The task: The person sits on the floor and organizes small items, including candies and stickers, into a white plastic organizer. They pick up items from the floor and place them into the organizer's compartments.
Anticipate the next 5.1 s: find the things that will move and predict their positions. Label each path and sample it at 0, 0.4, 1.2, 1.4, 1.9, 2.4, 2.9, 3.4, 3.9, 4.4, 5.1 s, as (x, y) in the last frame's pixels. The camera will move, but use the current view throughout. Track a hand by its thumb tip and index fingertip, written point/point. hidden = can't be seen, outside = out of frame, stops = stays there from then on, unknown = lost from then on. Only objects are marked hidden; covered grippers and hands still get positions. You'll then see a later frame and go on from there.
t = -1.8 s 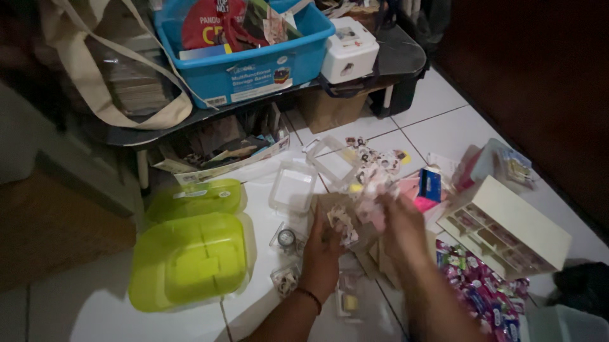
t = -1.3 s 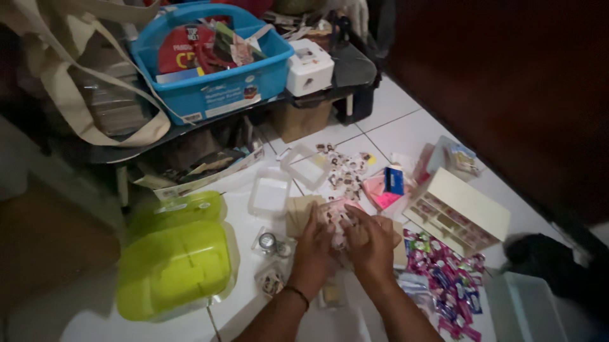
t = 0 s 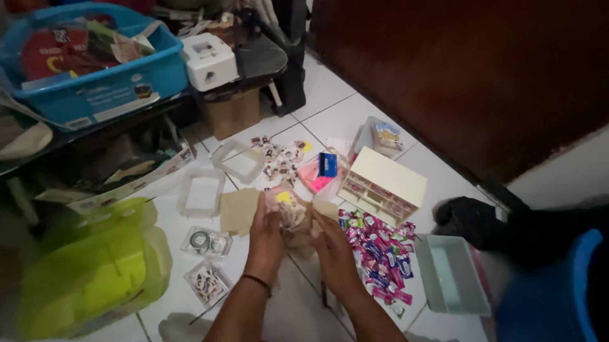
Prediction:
clear drawer with stickers and yellow note: (289, 211) (300, 208) (283, 207) (287, 205) (325, 208) (363, 209) (365, 209) (365, 207) (370, 205) (370, 200) (372, 199)
left hand: (276, 214)/(265, 195) (298, 205)/(289, 189) (282, 200)/(279, 191) (270, 200)/(285, 201) (313, 205)/(308, 187) (358, 185)/(370, 162) (348, 188)/(369, 164) (343, 200)/(363, 170) (343, 198)/(366, 170) (348, 199)/(364, 170) (348, 191)/(364, 169)
right hand: (314, 236)/(313, 213) (311, 232)/(309, 213) (299, 250)/(300, 214) (302, 246)/(306, 211) (331, 224)/(321, 219) (354, 221)/(349, 225) (366, 216)/(354, 221) (364, 215)/(357, 218) (368, 213)/(368, 222) (342, 217)/(366, 192) (361, 213)/(373, 202)

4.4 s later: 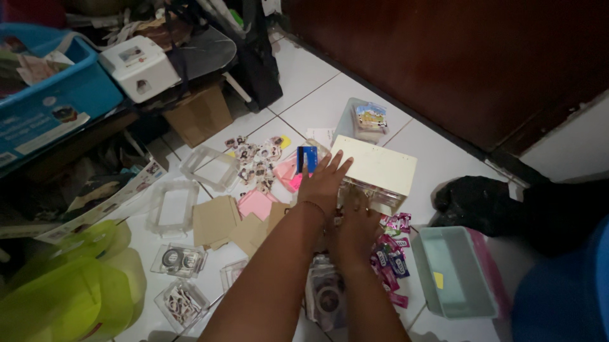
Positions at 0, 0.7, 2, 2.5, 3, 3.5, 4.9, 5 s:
clear drawer with stickers: (182, 304) (182, 304) (182, 304) (182, 304) (182, 304) (182, 304) (243, 234) (284, 213)
left hand: (335, 194)/(350, 160) (334, 186)/(350, 159) (265, 211)/(267, 171) (173, 278)/(173, 244) (169, 252)/(172, 224) (156, 249)/(146, 240) (205, 239)/(198, 220) (227, 244)/(223, 224)
right hand: (325, 217)/(351, 187) (349, 210)/(361, 197) (306, 222)/(326, 200) (215, 310)/(212, 280) (220, 334)/(212, 260) (194, 326)/(169, 291) (262, 256)/(255, 243) (300, 236)/(299, 225)

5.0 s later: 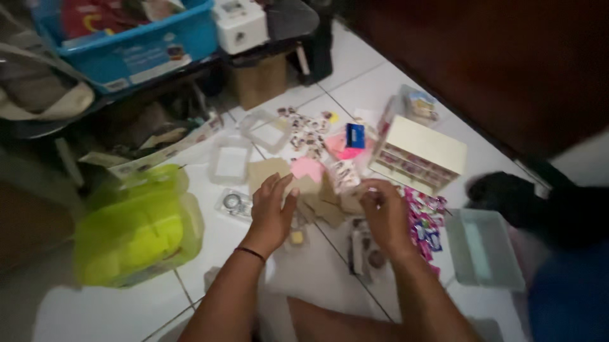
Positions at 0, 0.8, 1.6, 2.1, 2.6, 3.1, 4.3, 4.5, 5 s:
white plastic drawer organizer: (418, 156) (418, 156) (418, 156) (418, 156) (418, 156) (418, 156) (418, 156) (418, 156) (427, 140)
clear drawer with stickers: (344, 177) (433, 194) (427, 193) (428, 196) (430, 193) (429, 191) (431, 185) (433, 185) (435, 179)
left hand: (295, 195)/(290, 178) (345, 227)/(357, 199) (332, 233)/(337, 205) (339, 230)/(342, 202) (338, 233)/(340, 204) (340, 234)/(341, 205) (339, 238)/(341, 206) (344, 239)/(348, 207) (392, 161)/(413, 131)
right hand: (364, 195)/(364, 186) (444, 210)/(443, 203) (439, 202)/(434, 198) (441, 207)/(438, 200) (439, 205)/(438, 199) (436, 208)/(435, 201) (425, 199)/(436, 195) stops

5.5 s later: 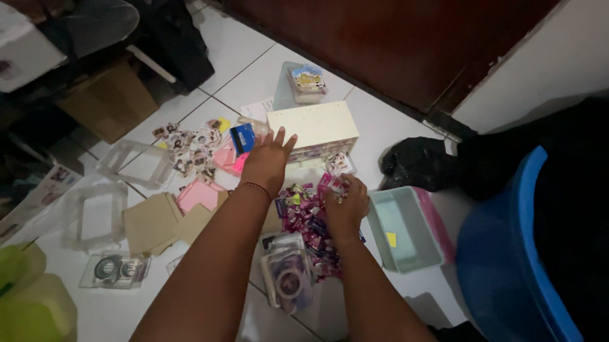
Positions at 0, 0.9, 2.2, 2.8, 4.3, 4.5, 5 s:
clear drawer with yellow and pink blocks: (174, 266) (174, 266) hidden hidden (316, 182) (315, 181) (311, 178)
left hand: (278, 159)/(293, 136) (274, 161)/(293, 138) (268, 171)/(294, 135) (203, 263)/(185, 226) (186, 260)/(182, 223) (189, 260)/(188, 227) (194, 261)/(190, 228)
right hand: (330, 192)/(344, 176) (332, 188)/(340, 166) (324, 197)/(321, 187) (238, 242)/(215, 232) (333, 195)/(329, 188) (330, 193)/(327, 185) (329, 190)/(321, 182)

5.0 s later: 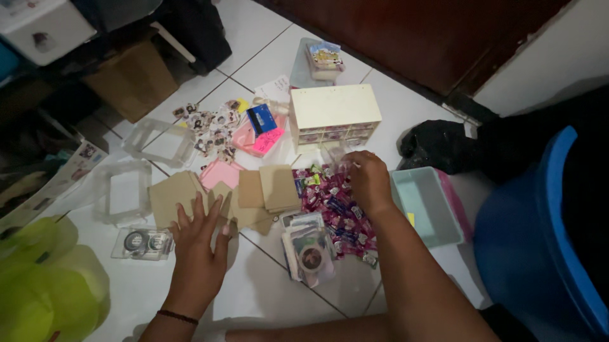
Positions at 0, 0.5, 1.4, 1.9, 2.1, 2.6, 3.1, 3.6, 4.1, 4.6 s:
white plastic drawer organizer: (334, 114) (334, 114) (334, 114) (334, 114) (334, 114) (334, 114) (331, 106) stops
clear drawer with yellow and pink blocks: (335, 156) (334, 153) (332, 143) (332, 137) (330, 138) (330, 138) hidden hidden hidden hidden
left hand: (227, 230)/(222, 199) (228, 231)/(223, 198) (234, 232)/(227, 200) (234, 233)/(227, 200) (234, 232)/(227, 201) (234, 233)/(229, 199) (237, 233)/(231, 199) (237, 232)/(231, 197) (239, 233)/(232, 198) (232, 229)/(226, 195)
right hand: (352, 168)/(345, 159) (342, 165)/(339, 161) (336, 163)/(333, 158) (334, 168)/(326, 149) (344, 161)/(345, 148) (359, 152)/(374, 120) (360, 122)/(359, 91) (355, 120)/(363, 90) (333, 135)/(362, 91) (324, 140)/(356, 98)

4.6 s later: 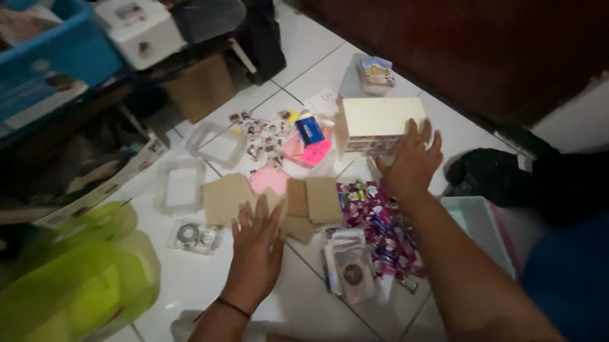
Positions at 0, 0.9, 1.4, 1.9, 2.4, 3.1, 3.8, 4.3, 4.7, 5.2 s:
clear drawer with tape rolls: (195, 237) (237, 246) (260, 251) (323, 182) (357, 169) (365, 165) (365, 161) (364, 158) (362, 157) hidden
left hand: (281, 236)/(280, 202) (231, 217)/(192, 191) (241, 221)/(214, 198) (255, 218)/(240, 190) (339, 182)/(341, 144) (358, 174)/(365, 126) (350, 152)/(366, 126) (355, 156)/(366, 126) (353, 152)/(365, 126) (350, 153)/(364, 128)
right hand: (374, 159)/(412, 122) (258, 280)/(263, 279) (259, 292)/(255, 288) (351, 202)/(344, 192) (368, 182)/(363, 177) (367, 188)/(358, 181) (366, 184)/(364, 179) (357, 190)/(362, 167) (367, 193)/(365, 170) (378, 166)/(381, 148)

